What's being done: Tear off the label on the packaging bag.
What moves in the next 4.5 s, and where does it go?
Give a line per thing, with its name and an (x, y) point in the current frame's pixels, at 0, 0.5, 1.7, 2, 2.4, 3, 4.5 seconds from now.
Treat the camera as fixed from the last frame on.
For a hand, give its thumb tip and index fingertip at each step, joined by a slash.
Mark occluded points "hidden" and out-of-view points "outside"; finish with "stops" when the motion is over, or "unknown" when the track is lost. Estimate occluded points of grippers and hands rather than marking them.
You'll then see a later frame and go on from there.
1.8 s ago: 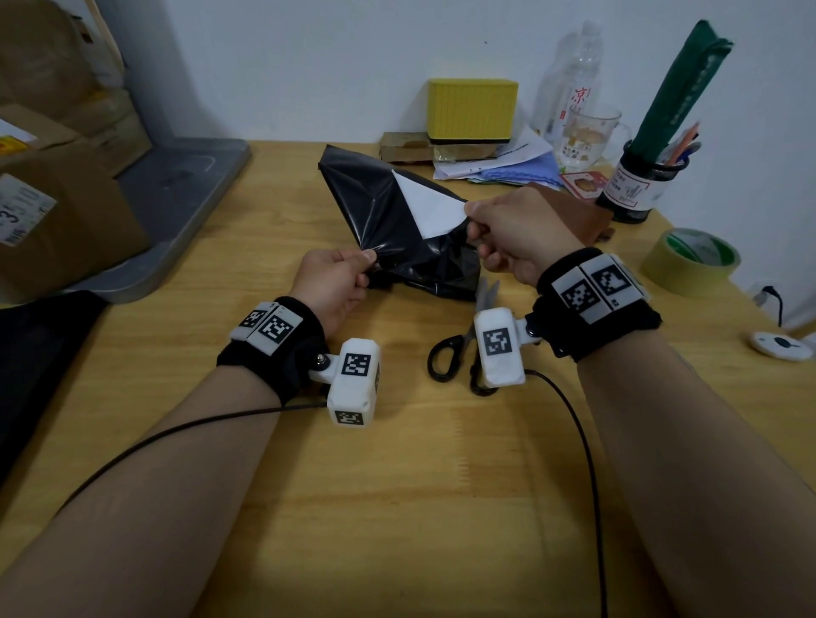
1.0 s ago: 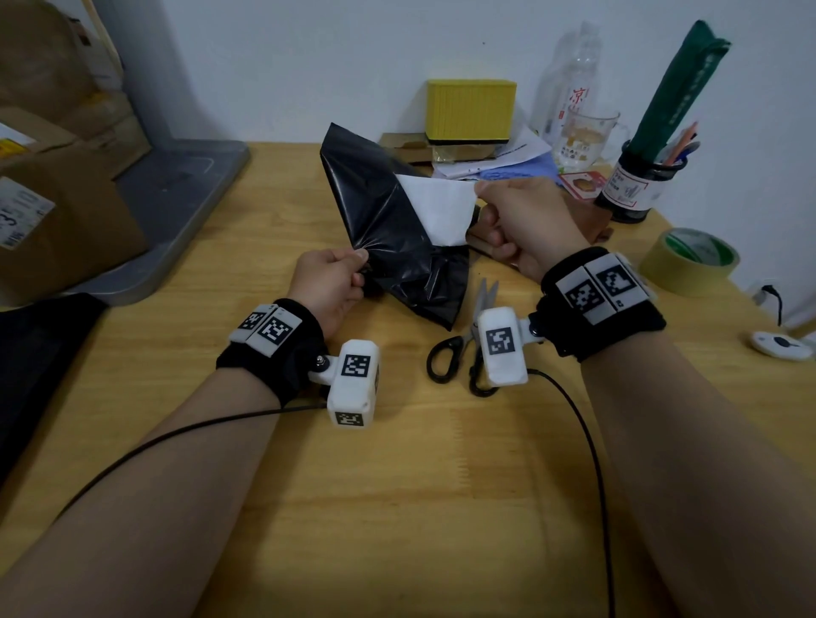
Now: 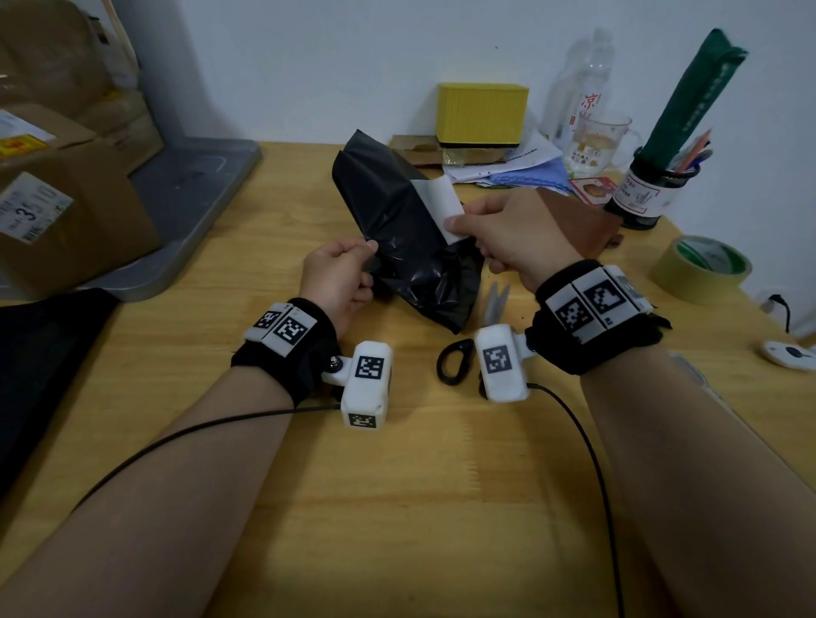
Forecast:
crumpled black plastic bag: (403, 232) (392, 224) (393, 199) (392, 194) stops
white shipping label: (440, 205) (429, 182) (429, 171) (430, 169) (434, 165) (447, 156) (470, 140)
left hand: (373, 247)/(371, 247) (356, 250)/(357, 246) (348, 251)/(350, 247) stops
right hand: (444, 220)/(456, 223) (437, 191)/(445, 208) (459, 168)/(468, 180) (463, 171)/(470, 176) (472, 160)/(478, 161) (496, 140)/(488, 145) (533, 115)/(528, 119)

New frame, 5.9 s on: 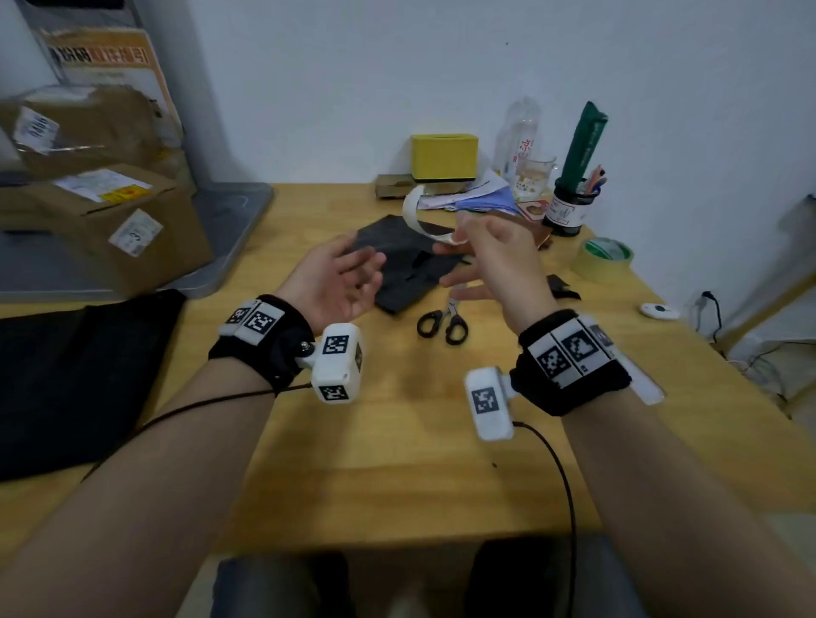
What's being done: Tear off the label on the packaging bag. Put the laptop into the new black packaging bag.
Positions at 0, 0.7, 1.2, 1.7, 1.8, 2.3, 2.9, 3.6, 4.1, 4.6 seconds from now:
crumpled black plastic bag: (402, 259) (402, 259) (402, 259) (402, 259) (402, 259) (402, 259) (402, 259) (387, 245) (506, 208) (622, 256)
white shipping label: (416, 214) (429, 400) (422, 449) (425, 461) stops
left hand: (361, 236)/(376, 254) (376, 378)/(391, 363) (403, 408)/(413, 372) (404, 411)/(399, 392) (407, 410)/(401, 392) (400, 410)/(383, 392) (373, 269)/(383, 264) (389, 278)/(403, 280) (479, 238)/(483, 224) (506, 272)/(516, 257)
right hand: (458, 215)/(450, 235) (475, 385)/(470, 404) (451, 474)/(460, 506) (453, 505)/(474, 529) (451, 504)/(482, 525) (448, 433)/(487, 448) (437, 278)/(435, 296) (402, 257)/(400, 272) (545, 220)/(542, 221) (606, 263)/(615, 261)

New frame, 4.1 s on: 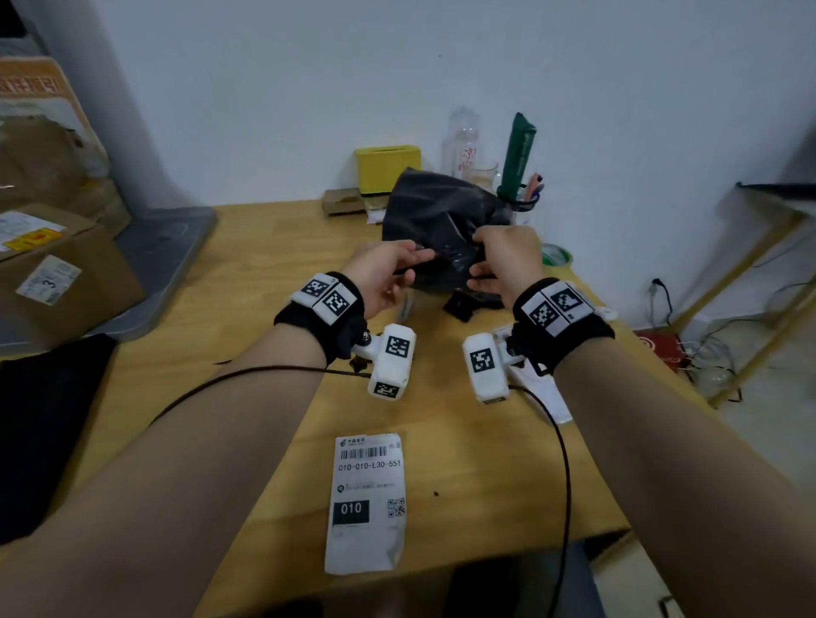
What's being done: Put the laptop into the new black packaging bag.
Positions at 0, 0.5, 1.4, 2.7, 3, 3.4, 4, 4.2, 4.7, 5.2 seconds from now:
crumpled black plastic bag: (440, 227) (552, 264) (569, 280) stops
smooth black plastic mailer bag: (45, 420) (45, 420) (45, 420) outside (46, 443) (67, 441) (284, 353) (324, 308) (246, 136) (299, 295)
left hand: (411, 261)/(415, 246) (440, 294)/(449, 278) (208, 359)/(171, 362) (191, 362)/(165, 365) (210, 362)/(211, 354) (236, 328)/(228, 328) (326, 255)/(321, 260) (308, 228)/(307, 233) (236, 205)/(242, 201) (267, 318)/(271, 320)
right hand: (475, 239)/(472, 241) (536, 277)/(547, 272) (297, 316)/(304, 322) (266, 332)/(271, 339) (267, 333)/(270, 342) (264, 329)/(267, 340) (336, 317)/(345, 318) (372, 303)/(382, 306) (365, 172)/(356, 171) (341, 284)/(340, 283)

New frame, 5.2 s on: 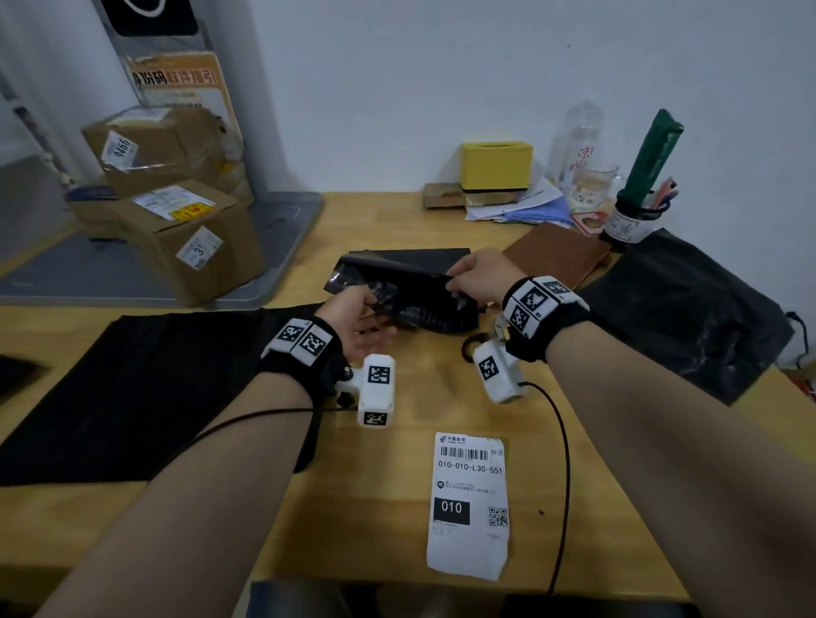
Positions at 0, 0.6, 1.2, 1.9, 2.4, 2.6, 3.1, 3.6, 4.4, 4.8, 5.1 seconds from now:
smooth black plastic mailer bag: (408, 285) (417, 304) (429, 317) (429, 317) (429, 317) (429, 317) (429, 317) (414, 305) (427, 308) (428, 312) (428, 298)
brown leather notebook: (556, 256) (556, 256) (556, 256) (569, 240) (516, 211) (496, 193) (512, 236) (540, 262) (566, 280) (594, 310) (600, 358)
left hand: (378, 304)/(380, 306) (329, 255)/(304, 245) (497, 256)/(497, 258) (521, 242)/(511, 256) (455, 231)/(454, 235) (438, 226)/(436, 233) (412, 310)/(426, 297) (415, 349)/(431, 339) (430, 349)/(432, 330) (447, 343)/(415, 345) (471, 340)/(422, 338)
right hand: (450, 280)/(448, 278) (468, 288)/(466, 292) (576, 266)/(577, 269) (574, 280)/(578, 289) (545, 231)/(548, 253) (513, 223)/(508, 232) (566, 246)/(562, 253) (595, 268)/(593, 273) (629, 282)/(632, 299) (665, 293)/(677, 322) (679, 313)/(684, 336)

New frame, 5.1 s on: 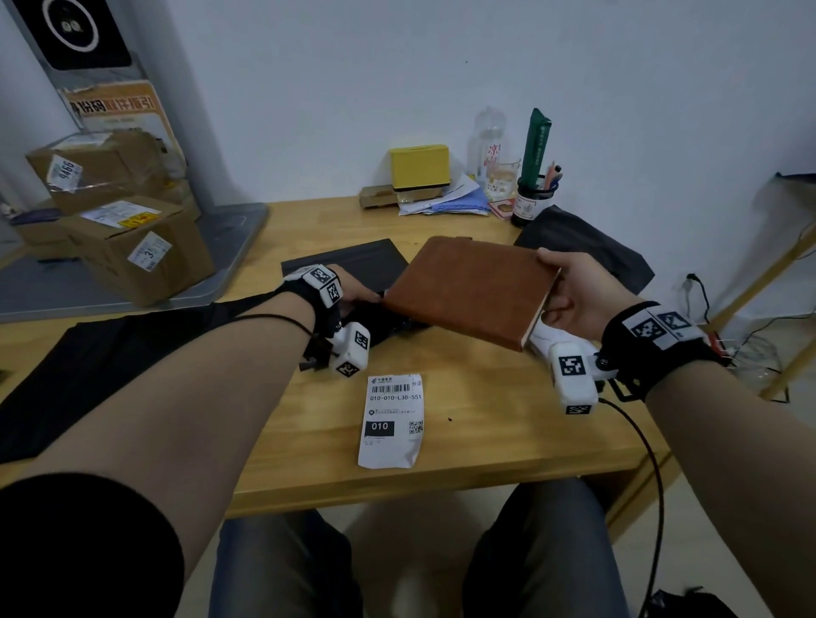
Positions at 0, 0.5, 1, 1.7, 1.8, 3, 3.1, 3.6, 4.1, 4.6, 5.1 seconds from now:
smooth black plastic mailer bag: (357, 274) (361, 270) (368, 269) (378, 271) (375, 269) (357, 295) (358, 294) (359, 260) (353, 225) (345, 195) (346, 205)
brown leather notebook: (472, 289) (445, 334) (421, 314) (390, 311) (384, 305) (377, 324) (377, 324) (365, 265) hidden hidden hidden
left hand: (393, 302)/(355, 308) (388, 289)/(357, 294) (387, 281)/(380, 277) (393, 284)/(391, 279) (391, 283)/(390, 278) (317, 338)/(303, 336) (321, 344)/(313, 350) (308, 264)/(317, 275) (277, 159)/(292, 168) (276, 133)/(291, 145) (286, 195)/(296, 198)
right hand: (537, 256)/(540, 272) (493, 285)/(482, 298) (480, 288)/(494, 300) (421, 297)/(427, 306) (411, 292)/(419, 299) (432, 312)/(452, 318) (435, 312)/(453, 320) (421, 254)/(417, 265) (409, 163)/(389, 176) (406, 137)/(386, 140) (401, 197)/(400, 202)

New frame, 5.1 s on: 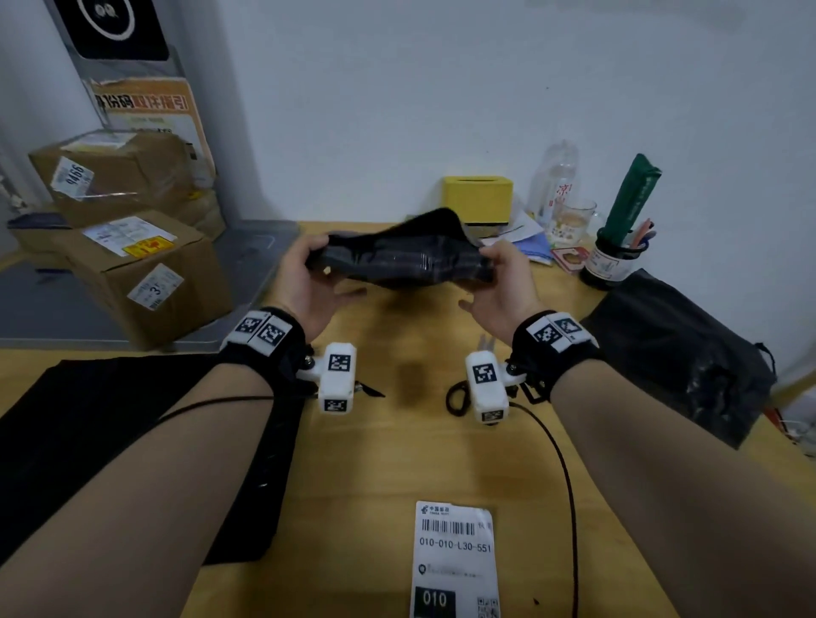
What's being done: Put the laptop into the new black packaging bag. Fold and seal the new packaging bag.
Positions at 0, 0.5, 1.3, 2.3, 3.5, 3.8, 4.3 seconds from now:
smooth black plastic mailer bag: (403, 255) (403, 329) (397, 353) (414, 310) (411, 326) stops
left hand: (333, 240)/(344, 245) (353, 333)/(354, 341) (328, 378)/(317, 372) (384, 325)/(401, 335) (346, 352)/(347, 360) (349, 346)/(356, 358) (361, 348)/(365, 360)
right hand: (474, 253)/(473, 260) (466, 333)/(463, 351) (446, 314)/(438, 324) (436, 317)/(429, 324) (387, 343)/(367, 359) (376, 357)/(367, 370) (367, 355)/(364, 369)

